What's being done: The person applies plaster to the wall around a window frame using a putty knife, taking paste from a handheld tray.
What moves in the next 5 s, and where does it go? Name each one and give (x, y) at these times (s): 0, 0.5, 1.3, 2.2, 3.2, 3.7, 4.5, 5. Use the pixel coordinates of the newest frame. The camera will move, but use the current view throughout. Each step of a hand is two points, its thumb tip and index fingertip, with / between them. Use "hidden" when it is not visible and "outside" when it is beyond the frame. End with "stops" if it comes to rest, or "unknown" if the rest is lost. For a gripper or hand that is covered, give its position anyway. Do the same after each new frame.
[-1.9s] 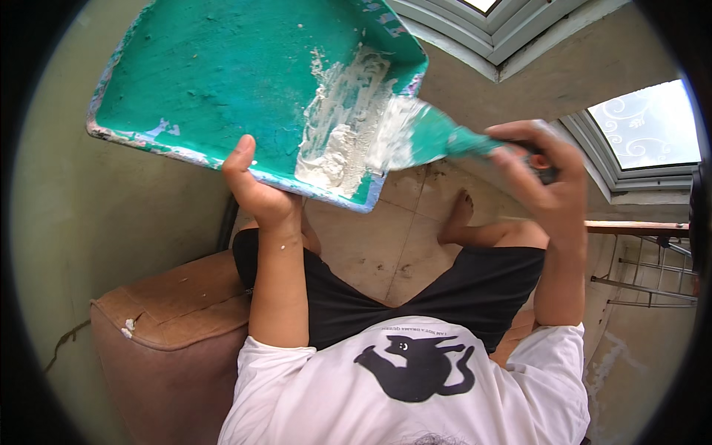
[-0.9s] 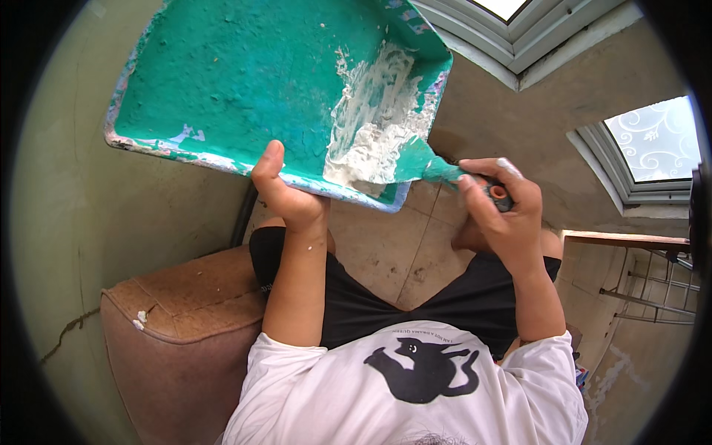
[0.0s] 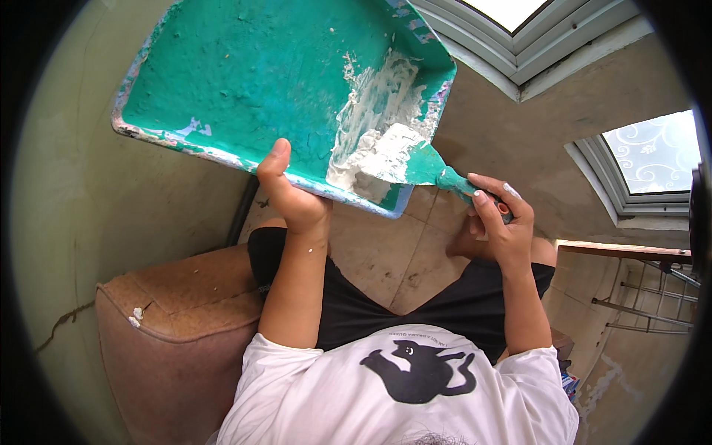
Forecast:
green plaster tray: (284, 93) (304, 75) (307, 68) (316, 67) (313, 69) (310, 70) (303, 77) (299, 80)
green putty knife: (439, 174) (496, 179) (583, 129) (580, 113) (602, 111) (611, 112) (567, 136) (575, 117)
left hand: (276, 143)/(284, 110) (264, 138)/(271, 112) (263, 134)/(273, 108) (261, 131)/(272, 105) (260, 129)/(273, 104) stops
right hand: (476, 197)/(471, 181) (536, 204)/(526, 190) (603, 121)/(601, 136) (595, 96)/(596, 118) (617, 98)/(616, 123) (632, 102)/(625, 129) (595, 112)/(587, 133) (603, 112)/(606, 115)

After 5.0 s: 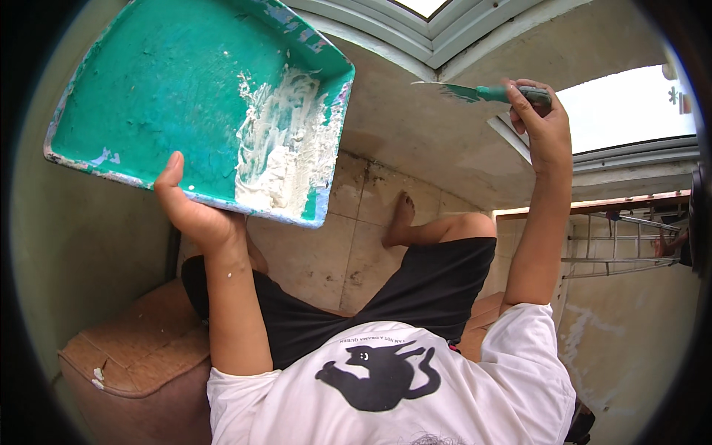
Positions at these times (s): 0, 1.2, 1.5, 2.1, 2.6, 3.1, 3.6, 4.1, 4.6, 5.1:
green plaster tray: (200, 106) (201, 104) (201, 106) (210, 94) (223, 85) (217, 84) (219, 88) (216, 89) (216, 85) (209, 93)
green putty knife: (484, 93) (479, 69) (503, 69) (446, 105) (500, 114) (537, 75) (535, 90) (572, 76) (365, 149) (331, 185)
left hand: (170, 157)/(184, 127) (170, 152)/(186, 124) (170, 155)/(184, 126) (167, 155)/(178, 125) (168, 156)/(185, 126) (155, 156)/(175, 114) (159, 157)/(176, 119) (161, 156)/(170, 125) (184, 156)/(193, 118) (189, 160)/(200, 123)
right hand: (513, 83)/(517, 86) (490, 37)/(513, 45) (514, 48)/(531, 60) (461, 109)/(466, 107) (506, 120)/(512, 118) (545, 73)/(549, 73) (538, 87)/(545, 86) (584, 79)/(586, 79) (397, 161)/(405, 135) (346, 193)/(356, 170)

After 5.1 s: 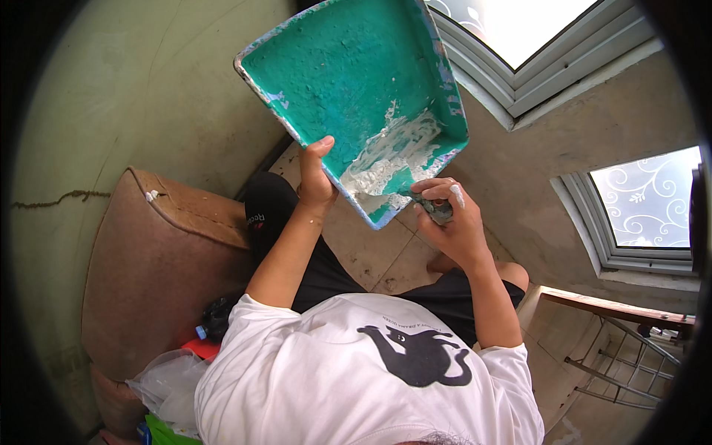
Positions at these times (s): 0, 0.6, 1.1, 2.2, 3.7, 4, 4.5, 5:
green putty knife: (412, 199) (413, 196) (422, 198) (585, 176) (567, 163) (609, 148) (564, 161) (586, 165)
left hand: (325, 139)/(339, 119) (325, 138)/(339, 117) (323, 136)/(335, 113) (309, 134)/(320, 119) (310, 130)/(321, 117) (307, 131)/(316, 115) stops
right hand: (419, 210)/(432, 196) (425, 219)/(438, 207) (440, 227)/(457, 218) (603, 175)/(607, 182) (580, 153)/(591, 161) (621, 139)/(628, 149) (577, 152)/(589, 160) (672, 158)/(675, 168)

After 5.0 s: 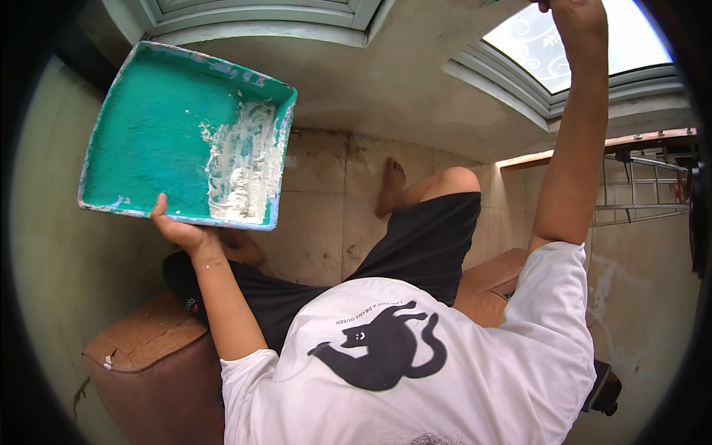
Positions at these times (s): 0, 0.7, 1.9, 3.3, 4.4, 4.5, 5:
green putty knife: (445, 33) (484, 19) (445, 54) (242, 186) (297, 158) (324, 141) (454, 94)
right hand: outside outside (454, 41)/(469, 38) (253, 194)/(251, 174) (337, 170)/(352, 151) (367, 156)/(383, 139) (471, 88)/(478, 90)

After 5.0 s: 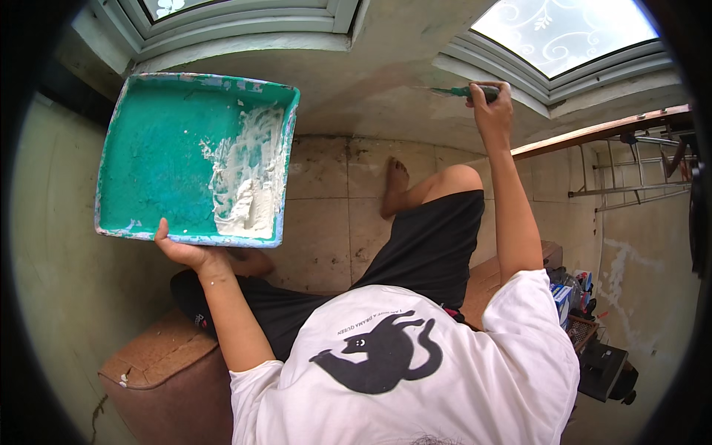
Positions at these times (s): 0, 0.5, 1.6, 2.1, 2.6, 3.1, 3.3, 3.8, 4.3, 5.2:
green putty knife: (458, 91) (466, 68) (454, 78) (401, 85) (427, 85) (442, 56) (467, 24) (448, 45) (537, 15) (419, 87)
left hand: (162, 220)/(168, 194) (160, 220)/(166, 196) (161, 219)/(166, 197) (160, 218)/(167, 194) (161, 218)/(170, 194) (163, 217)/(172, 190) (163, 217)/(173, 190) (165, 218)/(174, 188) (169, 215)/(181, 184) (160, 215)/(172, 181)
right hand: (475, 85)/(482, 87) (478, 59)/(488, 61) (455, 79)/(467, 77) (395, 90)/(406, 76) (419, 88)/(431, 78) (456, 38)/(475, 39) (484, 10)/(499, 19) (458, 36)/(474, 36) (564, 12)/(568, 26) (443, 127)/(422, 104)

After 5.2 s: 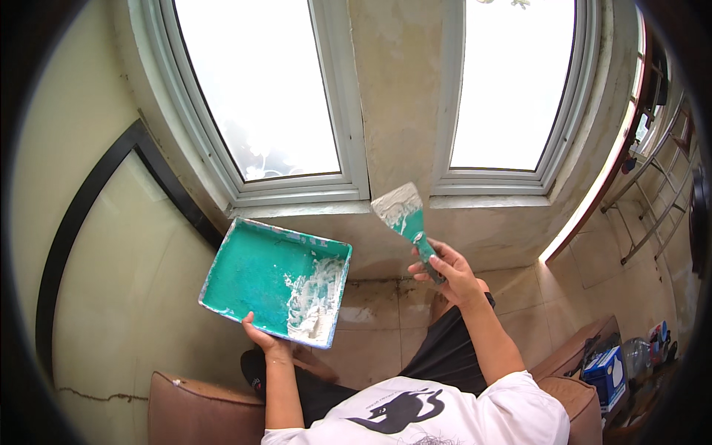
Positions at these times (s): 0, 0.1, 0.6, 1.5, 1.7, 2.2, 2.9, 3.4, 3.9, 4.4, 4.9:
green plaster tray: (277, 283) (277, 283) (273, 286) (278, 284) (277, 284) (275, 285) (265, 277) (246, 275) (244, 276) (246, 277) (251, 268)
green putty knife: (415, 231) (419, 226) (450, 136) (447, 187) (449, 203) (455, 183) (393, 202) (313, 270) (327, 283) (329, 263) (356, 263)
left hand: (249, 313)/(259, 295) (248, 313)/(257, 296) (245, 326)/(249, 309) (245, 329)/(250, 319) (245, 328)/(252, 317) (245, 326)/(253, 316) (245, 318)/(249, 308) (242, 309)/(246, 296) (236, 306)/(239, 293) (237, 307)/(240, 292) (237, 312)/(239, 300)
right hand: (434, 254)/(421, 242) (435, 245)/(428, 234) (462, 148)/(470, 149) (459, 194)/(464, 188) (460, 206)/(464, 201) (465, 188)/(472, 187) (414, 198)/(407, 192) (344, 263)/(326, 258) (363, 272)/(335, 271) (347, 252)/(339, 249) (376, 243)/(373, 257)

